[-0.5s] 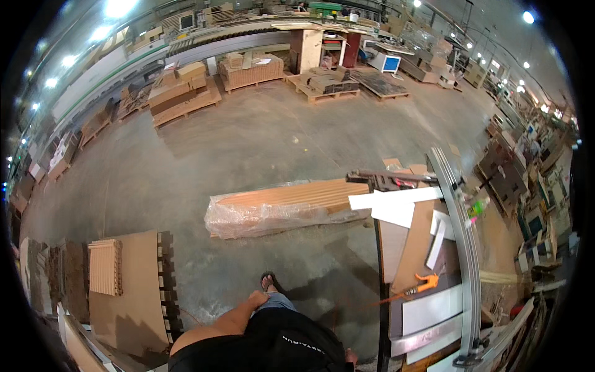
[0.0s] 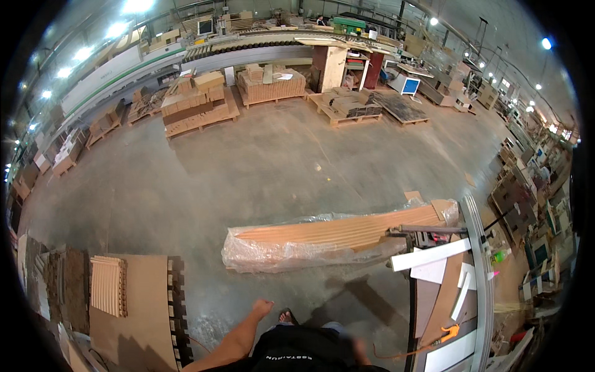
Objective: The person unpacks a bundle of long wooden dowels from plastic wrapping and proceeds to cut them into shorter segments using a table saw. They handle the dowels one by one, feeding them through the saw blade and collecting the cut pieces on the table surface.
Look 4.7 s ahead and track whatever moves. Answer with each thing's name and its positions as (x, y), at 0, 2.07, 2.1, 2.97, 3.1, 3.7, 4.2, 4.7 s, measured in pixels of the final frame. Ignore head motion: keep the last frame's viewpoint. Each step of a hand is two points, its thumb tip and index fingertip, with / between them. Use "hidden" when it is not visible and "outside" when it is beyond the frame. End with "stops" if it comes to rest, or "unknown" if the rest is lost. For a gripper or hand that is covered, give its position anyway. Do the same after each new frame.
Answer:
long wooden dowel: hidden hidden hidden hidden (279, 238) (277, 231) (281, 231) (305, 243)
left hand: (273, 302)/(270, 305) (254, 251)/(254, 258) (256, 252)/(256, 259) (263, 276)/(263, 280) (259, 267)/(259, 270) (233, 234)/(236, 237) (227, 236)/(227, 238) (192, 251)/(190, 255)
right hand: (348, 340)/(349, 335) (326, 290)/(327, 291) (326, 291)/(327, 294) (277, 234)/(281, 228) (278, 234)/(282, 229) (283, 234)/(286, 229) (285, 238)/(289, 234) (274, 247)/(277, 243)

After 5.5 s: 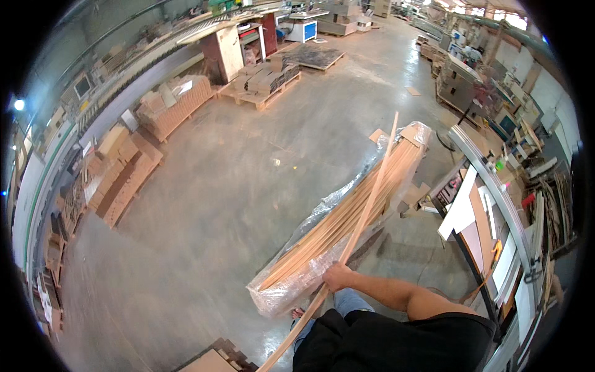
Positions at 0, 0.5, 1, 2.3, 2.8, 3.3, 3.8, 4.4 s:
long wooden dowel: (353, 240) (380, 232) (460, 260) (492, 279) (501, 282) (511, 290) (511, 297) (519, 291)
metal flip stop of the saw fence: (533, 275) (533, 275) (533, 275) (533, 275) (533, 275) (533, 275) (530, 271) (535, 256)
left hand: outside (307, 327)/(294, 320) (330, 332)/(323, 326) (491, 279)/(493, 272) (482, 223)/(483, 217) (513, 278)/(516, 267) (536, 276)/(534, 263) (514, 306)/(520, 301)
right hand: (330, 288)/(333, 281) (338, 285)/(339, 280) (405, 310)/(408, 305) (496, 301)/(499, 301) (504, 321)/(507, 321) (509, 290)/(510, 288) (508, 322)/(511, 318) (517, 310)/(516, 312)

